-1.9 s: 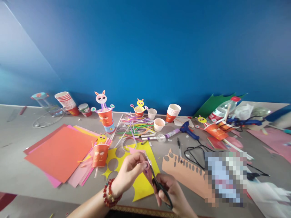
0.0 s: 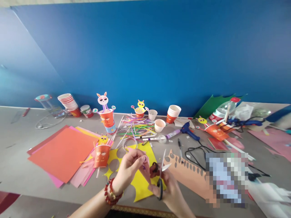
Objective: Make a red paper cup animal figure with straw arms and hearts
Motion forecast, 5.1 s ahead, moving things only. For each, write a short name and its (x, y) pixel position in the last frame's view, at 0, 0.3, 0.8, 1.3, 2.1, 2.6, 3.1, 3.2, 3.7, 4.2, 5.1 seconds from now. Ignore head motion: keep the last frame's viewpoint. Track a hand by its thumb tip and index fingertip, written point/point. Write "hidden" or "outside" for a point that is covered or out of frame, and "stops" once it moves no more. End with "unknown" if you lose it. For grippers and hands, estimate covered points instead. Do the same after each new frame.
black-handled scissors: (161, 176) (164, 174) (170, 170) (165, 168) (185, 153) (173, 162) (175, 172) (165, 179) (159, 180) (159, 183) (158, 176)
pink paper sheet with cut holes: (145, 171) (150, 178) (156, 188) (157, 188) (160, 154) (150, 158) (140, 149) (139, 148) (141, 152) (142, 157) (140, 154)
small pink cutout with a purple heart: (145, 159) (141, 155) (138, 156) hidden hidden hidden hidden hidden hidden hidden hidden
left hand: (146, 156)/(145, 162) (140, 150)/(140, 156) (140, 156)/(139, 157) (150, 173)/(146, 177) (152, 159)/(151, 166) (154, 161)/(157, 162) (147, 154)/(148, 157) (145, 152)/(148, 155) (148, 157)/(148, 154) (154, 164)/(154, 161) (153, 161)/(157, 163)
right hand: (148, 184)/(151, 172) (151, 183)/(156, 179) (162, 184)/(168, 179) (167, 176)/(168, 172) (174, 151)/(179, 147) (158, 165)/(163, 162) (163, 174)/(166, 175) (161, 188)/(162, 190) (160, 192)/(156, 192) (164, 196)/(155, 194) (160, 189)/(154, 189)

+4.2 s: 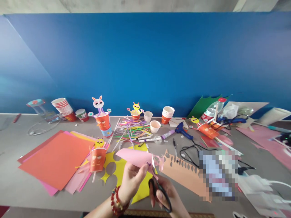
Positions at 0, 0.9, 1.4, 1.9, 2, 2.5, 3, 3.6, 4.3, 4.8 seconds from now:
black-handled scissors: (154, 181) (153, 175) (153, 174) (152, 174) (151, 174) (151, 174) (151, 175) (153, 174) stops
pink paper sheet with cut holes: (137, 157) (135, 155) (136, 154) (136, 149) (136, 148) (136, 148) (136, 146) (137, 152) stops
left hand: (148, 164)/(149, 161) (148, 160)/(152, 163) (147, 159)/(152, 160) (145, 158)/(148, 157) (145, 159)/(148, 157) (144, 159)/(147, 156) (145, 158)/(149, 158) (146, 158)/(147, 159) stops
right hand: (158, 193)/(151, 193) (155, 187)/(150, 188) (154, 184)/(151, 189) (152, 183)/(149, 187) (152, 183)/(149, 187) (152, 184)/(149, 189) (152, 184)/(153, 188) (154, 184)/(156, 187) (156, 185)/(152, 193) (153, 184)/(154, 188)

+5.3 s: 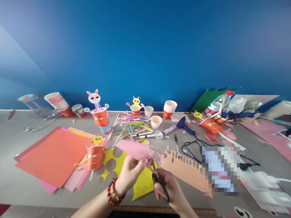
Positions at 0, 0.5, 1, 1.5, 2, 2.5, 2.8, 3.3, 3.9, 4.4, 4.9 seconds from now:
pink paper sheet with cut holes: (135, 150) (136, 150) (139, 148) (140, 148) (141, 145) (140, 148) (140, 148) (140, 147) (141, 149) stops
right hand: (156, 185)/(157, 186) (153, 185)/(157, 184) (158, 191)/(155, 192) (160, 187)/(153, 189) (159, 187)/(154, 188) (159, 186)/(153, 186) (159, 186)/(154, 186) (159, 186)/(155, 187) (159, 187)/(154, 187) (158, 188)/(157, 188) (159, 189)/(160, 188)

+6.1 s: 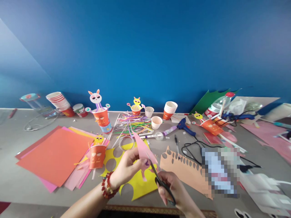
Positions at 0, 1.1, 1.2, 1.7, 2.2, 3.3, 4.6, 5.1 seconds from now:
pink paper sheet with cut holes: (145, 151) (148, 151) (149, 151) (151, 152) (156, 151) (161, 153) (159, 159) (159, 161)
left hand: (149, 158)/(152, 162) (148, 157)/(148, 164) (148, 158)/(149, 165) (149, 160)/(151, 166) (149, 160)/(148, 166) (150, 160)/(147, 168) (149, 160)/(146, 166) (148, 160)/(145, 166)

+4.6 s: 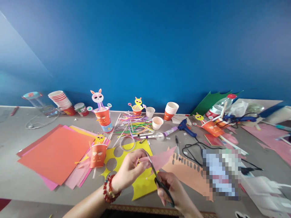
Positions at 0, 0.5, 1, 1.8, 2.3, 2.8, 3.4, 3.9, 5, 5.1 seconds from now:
pink paper sheet with cut holes: (161, 160) (161, 162) (161, 163) (162, 166) (162, 168) (162, 168) (162, 166) (163, 170) stops
right hand: (155, 191)/(161, 189) (154, 190)/(161, 189) (155, 191)/(161, 190) (157, 192)/(161, 192) (156, 192)/(159, 191) (154, 189)/(161, 190) (156, 188)/(159, 189) (159, 191)/(153, 189) stops

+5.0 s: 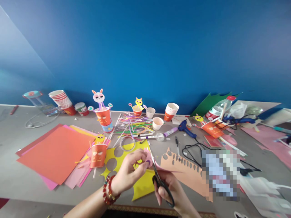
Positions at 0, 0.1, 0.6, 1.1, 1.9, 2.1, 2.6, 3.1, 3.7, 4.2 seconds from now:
right hand: (159, 190)/(153, 189) (158, 190)/(153, 189) (158, 191)/(157, 190) stops

